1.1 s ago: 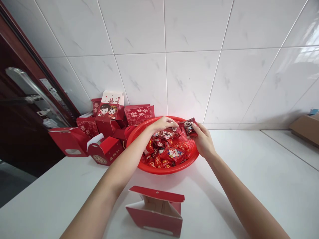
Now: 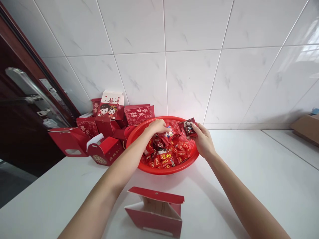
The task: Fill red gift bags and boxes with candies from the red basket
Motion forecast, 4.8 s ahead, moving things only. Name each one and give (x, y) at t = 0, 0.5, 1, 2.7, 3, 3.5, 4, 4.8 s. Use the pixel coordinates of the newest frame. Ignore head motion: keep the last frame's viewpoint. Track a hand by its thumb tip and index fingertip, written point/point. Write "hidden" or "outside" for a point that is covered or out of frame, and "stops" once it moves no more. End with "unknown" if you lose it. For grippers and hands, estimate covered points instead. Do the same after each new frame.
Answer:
dark red candy packet with white label: (189, 127) (189, 127) (189, 128) (186, 129) (184, 131) (162, 162) stops
bunch of bright red candy packets: hidden hidden hidden hidden hidden (172, 137) (176, 129) (184, 137)
red candy packet with cartoon couple: (169, 133) hidden hidden hidden hidden hidden hidden (149, 131)
left hand: (170, 132)/(161, 131) (171, 135)/(167, 134) (172, 141)/(168, 139) (162, 149)/(166, 144) (163, 141)/(173, 133) (164, 137)/(175, 129) (165, 135)/(170, 127) (190, 129)/(185, 132)
right hand: (190, 123)/(189, 128) (190, 123)/(189, 129) (190, 123)/(189, 129) (188, 125)/(186, 127) (184, 127)/(181, 130) (179, 130)/(177, 134) (191, 132)/(194, 131) (189, 123)/(189, 118)

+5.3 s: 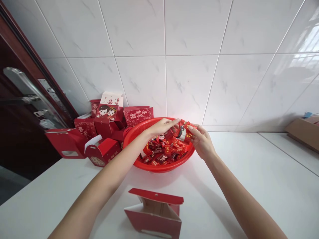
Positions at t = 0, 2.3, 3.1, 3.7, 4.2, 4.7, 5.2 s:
left hand: (183, 121)/(178, 131) (181, 151)/(179, 147) (188, 132)/(182, 137) (183, 135)/(184, 129) (182, 129)/(179, 128) (184, 132)/(180, 132) (182, 128)/(180, 127)
right hand: (188, 125)/(188, 126) (192, 124)/(191, 130) (190, 126)/(189, 129) (184, 130)/(187, 129) (182, 131)/(184, 129) (181, 132)/(182, 130) (184, 131)/(184, 128)

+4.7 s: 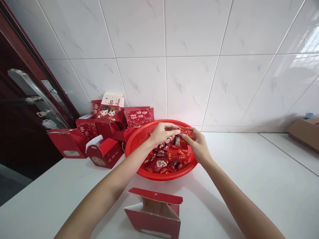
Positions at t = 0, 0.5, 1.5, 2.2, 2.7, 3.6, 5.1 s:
left hand: (184, 132)/(180, 132) (182, 129)/(180, 127) (169, 141)/(172, 138) (171, 172)/(178, 166) (166, 152)/(172, 146) (163, 158)/(163, 159) (162, 152)/(168, 149)
right hand: (181, 132)/(182, 130) (184, 131)/(184, 129) (186, 130)/(186, 129) stops

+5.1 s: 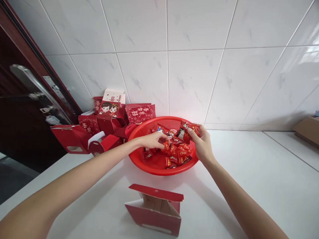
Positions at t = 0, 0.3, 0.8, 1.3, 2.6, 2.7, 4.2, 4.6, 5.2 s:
red gift box with window: (156, 212) (156, 212) (156, 212) (156, 212) (156, 212) (156, 212) hidden hidden (155, 199)
dark red candy packet with white label: hidden hidden (163, 141) (167, 139) (118, 185) (118, 209) hidden hidden (124, 213)
bunch of bright red candy packets: (188, 132) (188, 132) (188, 132) (187, 132) (194, 131) (192, 134) (158, 170) (159, 178) (164, 170)
left hand: (163, 149)/(169, 146) (160, 146)/(171, 141) (157, 149)/(162, 146) (167, 139)/(169, 133) (118, 188)/(136, 168) (113, 216)/(140, 194) unknown
right hand: (188, 127)/(189, 127) (188, 127)/(189, 127) (188, 127)/(189, 127) (187, 127)/(188, 127) (201, 124)/(195, 123) (200, 131)/(194, 129) (162, 166)/(164, 164) (161, 178)/(159, 179) (165, 169)/(156, 177)

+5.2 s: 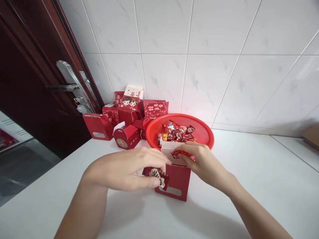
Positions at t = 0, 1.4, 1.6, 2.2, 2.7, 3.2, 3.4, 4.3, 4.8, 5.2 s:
red gift box with window: (173, 176) (189, 180) stops
dark red candy packet with white label: (157, 177) (174, 173) (174, 172) (176, 172) (176, 163) (194, 152) (201, 159) hidden hidden hidden
bunch of bright red candy packets: (182, 154) (197, 158) (197, 158) hidden hidden hidden hidden hidden hidden hidden
left hand: (163, 178)/(160, 182) (178, 176)/(171, 182) (178, 176)/(172, 181) (179, 176)/(173, 180) (183, 165)/(176, 169) (196, 155)/(190, 161) (198, 161)/(195, 168) unknown
right hand: (183, 153)/(175, 159) (191, 161)/(195, 170) (191, 161)/(193, 166) (186, 160)/(204, 175) (188, 167)/(199, 177) (204, 172)/(204, 177) (207, 169)/(207, 175) (205, 172)/(214, 180) stops

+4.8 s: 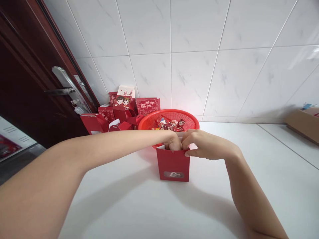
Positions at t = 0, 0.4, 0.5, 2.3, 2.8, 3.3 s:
red gift box with window: (173, 162) (174, 161) (174, 162) (184, 158) (189, 157) (189, 157)

